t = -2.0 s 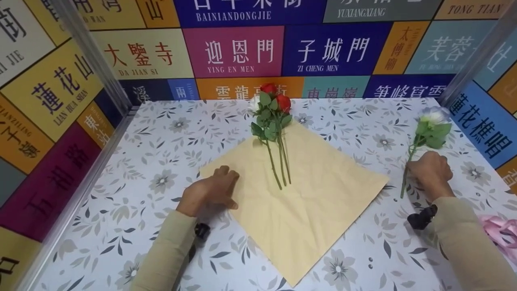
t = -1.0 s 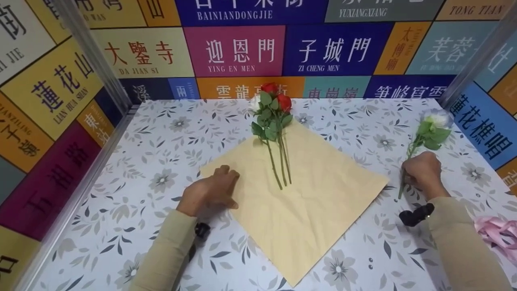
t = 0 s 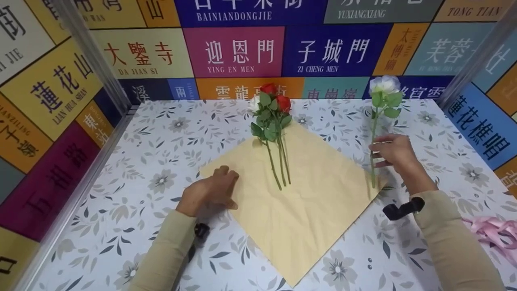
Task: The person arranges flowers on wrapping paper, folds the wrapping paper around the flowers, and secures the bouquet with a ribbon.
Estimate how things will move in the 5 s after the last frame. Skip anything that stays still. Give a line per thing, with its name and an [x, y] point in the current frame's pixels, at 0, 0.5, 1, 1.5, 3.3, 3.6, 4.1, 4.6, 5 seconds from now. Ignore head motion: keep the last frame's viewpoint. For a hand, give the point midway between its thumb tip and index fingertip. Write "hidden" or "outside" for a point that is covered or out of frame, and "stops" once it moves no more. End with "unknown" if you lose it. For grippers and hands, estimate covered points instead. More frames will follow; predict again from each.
pale blue-white rose: [378, 113] [340, 111] [311, 115] [302, 125] [296, 123] stops
right hand: [374, 139] [339, 138] [310, 140] [300, 143] [308, 182] [312, 202] [318, 230] [320, 220] [324, 220]

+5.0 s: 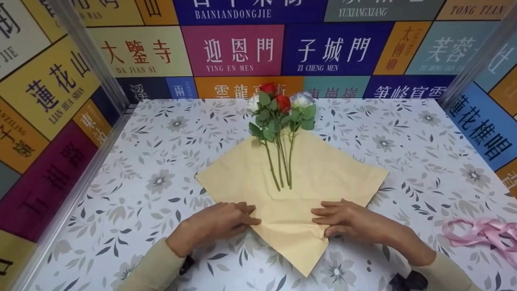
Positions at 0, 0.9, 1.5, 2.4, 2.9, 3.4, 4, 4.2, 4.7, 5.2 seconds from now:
tan and green wrapping paper: [291, 192] [289, 168] [286, 168] stops
left hand: [259, 220] [250, 169] [269, 172] [246, 180] [247, 178] [243, 179] [241, 183] stops
right hand: [323, 222] [338, 170] [293, 182] [286, 184] [256, 170] [249, 171] [248, 172] [251, 172] [279, 172] [317, 174]

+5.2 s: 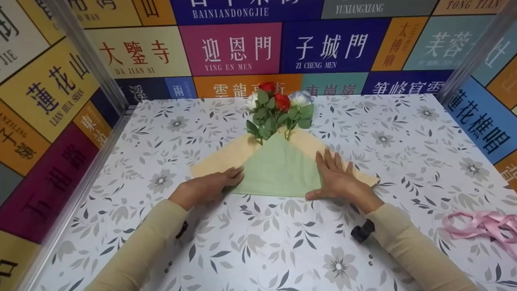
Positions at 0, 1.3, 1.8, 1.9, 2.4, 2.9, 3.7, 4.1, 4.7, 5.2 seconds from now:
left hand: [238, 181] [238, 179] [237, 180] [237, 179] [229, 171] [210, 171] [206, 152] [203, 155] [224, 163] [240, 153]
right hand: [317, 170] [354, 174] unknown

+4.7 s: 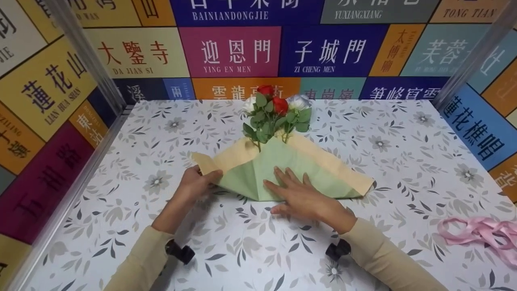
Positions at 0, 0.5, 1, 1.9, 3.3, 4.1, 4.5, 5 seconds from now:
tan and green wrapping paper: [281, 169] [286, 169] [293, 169] [295, 168] stops
left hand: [221, 165] [237, 155] [254, 148] [273, 178] [259, 186] [253, 159] [251, 151] [247, 140]
right hand: [272, 193] [270, 194] [295, 160] [283, 158] [267, 173] [264, 175] unknown

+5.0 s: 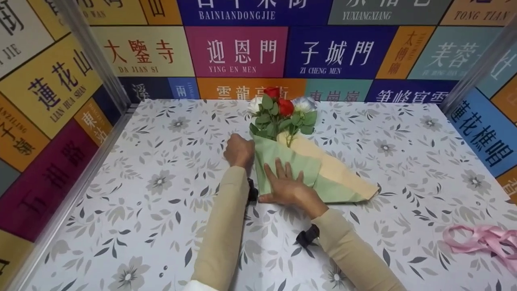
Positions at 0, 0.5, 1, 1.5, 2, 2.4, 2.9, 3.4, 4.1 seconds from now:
left hand: [251, 141] [255, 137] [254, 134] [254, 135] [266, 145] [281, 165] [299, 182] [299, 195] [299, 190]

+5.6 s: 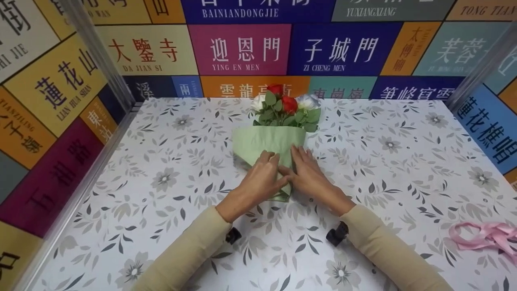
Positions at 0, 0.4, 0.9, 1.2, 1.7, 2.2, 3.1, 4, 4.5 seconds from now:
left hand: [290, 162] [291, 167] [291, 174] stops
right hand: [292, 152] [288, 159] [287, 160] [291, 160] [295, 165] unknown

